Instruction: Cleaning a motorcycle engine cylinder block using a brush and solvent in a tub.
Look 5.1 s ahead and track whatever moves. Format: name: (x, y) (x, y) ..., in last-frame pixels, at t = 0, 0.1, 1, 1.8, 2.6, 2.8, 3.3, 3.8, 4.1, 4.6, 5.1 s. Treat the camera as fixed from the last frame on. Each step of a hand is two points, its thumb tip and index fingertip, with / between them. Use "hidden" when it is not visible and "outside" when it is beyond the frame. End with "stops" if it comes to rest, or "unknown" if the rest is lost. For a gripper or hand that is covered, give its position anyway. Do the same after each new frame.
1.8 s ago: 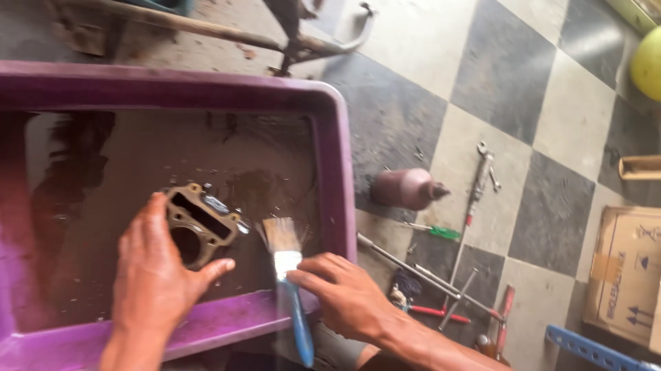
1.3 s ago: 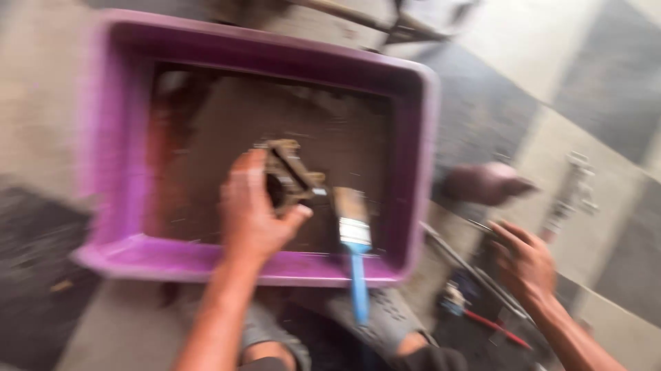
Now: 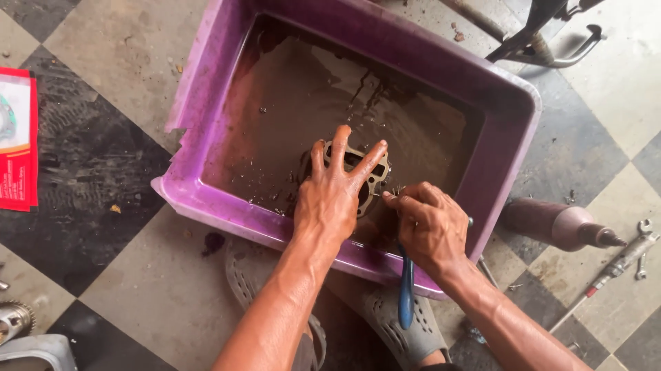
metal engine cylinder block: (353, 179) (355, 176) (343, 172) (362, 175) (363, 176) (361, 176) (365, 174) stops
green-handled screwdriver: (426, 207) (426, 197) hidden (443, 205) (435, 206) (432, 210) (438, 209) (432, 213) (431, 222) (434, 218) (428, 217)
left hand: (333, 193)/(385, 138) (333, 191)/(384, 140) (355, 164)/(366, 159) (341, 193)/(393, 138) (340, 193)/(392, 138) (338, 197)/(391, 138) (340, 194)/(393, 139) (345, 185)/(394, 133) (344, 193)/(396, 134) stops
right hand: (401, 194)/(391, 198) (410, 197)/(391, 190) (402, 181)/(410, 178) (399, 195)/(400, 202) (405, 199)/(404, 206) (398, 204)/(396, 212) (402, 203)/(393, 207) (406, 210)/(394, 210) (403, 203)/(397, 212) (392, 210)/(394, 217) (397, 202)/(393, 204)

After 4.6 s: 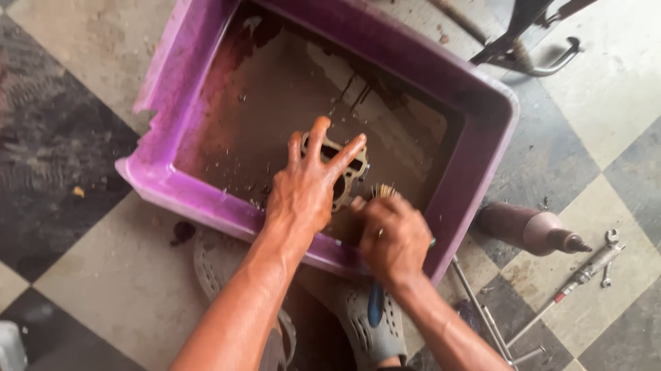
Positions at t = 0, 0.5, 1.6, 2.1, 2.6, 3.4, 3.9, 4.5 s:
green-handled screwdriver: (395, 222) (391, 221) (397, 210) (398, 211) (402, 206) (388, 213) (404, 191) (392, 202)
left hand: (310, 192)/(363, 136) (311, 190)/(361, 135) (310, 190)/(361, 137) (309, 191)/(363, 137) (310, 188)/(364, 138) (309, 188)/(364, 133) (362, 215)/(320, 101) (344, 191)/(317, 101)
right hand: (358, 211)/(359, 219) (363, 204)/(359, 206) (382, 193)/(372, 193) (377, 200)/(365, 196) (380, 190)/(374, 193) (374, 189)/(363, 185) (380, 185)/(364, 180) (361, 194)/(353, 184)

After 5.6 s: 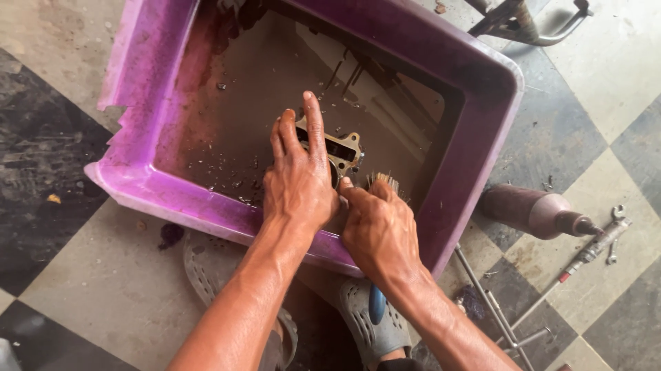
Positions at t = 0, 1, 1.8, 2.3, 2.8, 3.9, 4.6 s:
green-handled screwdriver: (378, 206) (390, 180) (389, 179) (406, 172) (405, 182) (406, 184) (408, 189)
left hand: (335, 185)/(303, 92) (328, 216)/(323, 101) (313, 195)/(330, 107) (315, 203)/(331, 109) (316, 204)/(333, 108) (316, 204)/(337, 111) (320, 205)/(343, 109)
right hand: (357, 200)/(342, 184) (362, 174)/(344, 166) (369, 164)/(349, 168) (382, 164)/(362, 172) (375, 168)/(363, 170) (372, 180)/(357, 180) (388, 171)/(363, 171)

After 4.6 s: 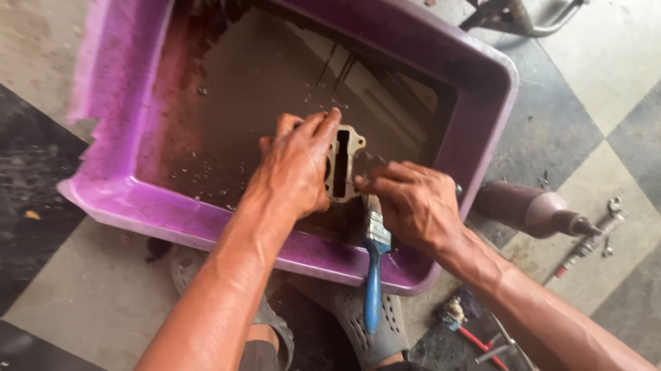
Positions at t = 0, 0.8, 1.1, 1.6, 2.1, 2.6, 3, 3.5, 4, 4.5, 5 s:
green-handled screwdriver: (408, 187) (411, 187) (412, 174) (413, 181) (417, 181) (415, 181) (413, 177) (427, 189) (408, 190) stops
right hand: (386, 169)/(361, 170) (380, 185)/(357, 182) (384, 176)/(362, 176) (381, 178)/(362, 174) (386, 178)/(368, 174) (384, 180)/(364, 176) (383, 166)/(372, 169) (395, 192)/(380, 197) (377, 188)/(364, 189) (380, 183)/(372, 189) (384, 188)/(364, 191)

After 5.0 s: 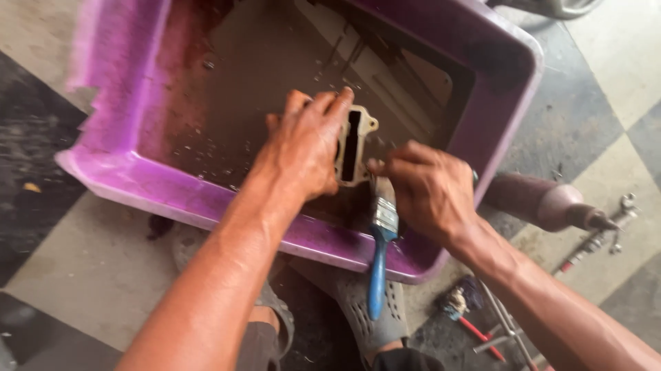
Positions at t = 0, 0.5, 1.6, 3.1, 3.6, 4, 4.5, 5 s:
metal engine cylinder block: (341, 144) (343, 145) (341, 151) (341, 149) (323, 168) (321, 168) (320, 168) (324, 164)
green-handled screwdriver: (421, 172) (431, 171) (426, 164) (447, 178) (447, 203) (408, 197) (419, 199) (411, 203)
left hand: (327, 191)/(349, 89) (328, 190)/(348, 90) (324, 197)/(350, 96) (324, 186)/(344, 92) (363, 204)/(275, 114) (355, 182)/(348, 164) (351, 185)/(344, 167) (356, 181)/(346, 163)
right hand: (398, 172)/(377, 175) (413, 178)/(385, 180) (415, 174)/(383, 172) (430, 195)/(405, 194) (427, 190)/(414, 181) (387, 181)/(379, 169) (399, 186)/(389, 173) (392, 188)/(380, 173)

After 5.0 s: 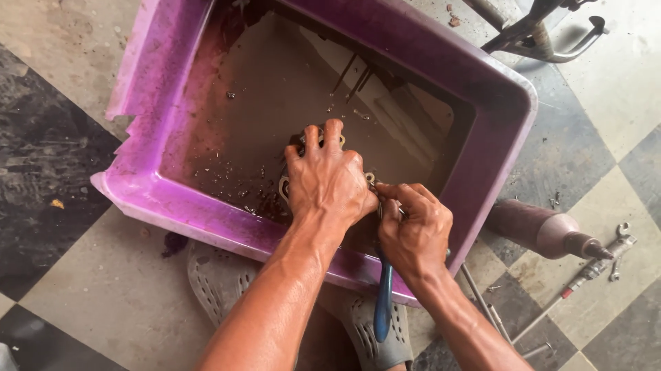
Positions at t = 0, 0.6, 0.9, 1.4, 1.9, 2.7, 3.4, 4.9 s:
green-handled screwdriver: (407, 216) (405, 216) (404, 216) (404, 213) (414, 203) (430, 170) (432, 165) (435, 172)
left hand: (356, 194)/(347, 176) (358, 194)/(346, 177) (356, 192)/(346, 172) (360, 190)/(346, 172) (364, 191)/(345, 171) (383, 187)/(347, 165) (377, 185)/(348, 168) (367, 185)/(351, 168)
right hand: (390, 201)/(379, 187) (394, 198)/(384, 188) (391, 196)/(381, 186) (386, 197)/(380, 189) (393, 188)/(388, 178) (393, 177)/(382, 176) (387, 179)/(384, 175) (390, 180)/(390, 178)

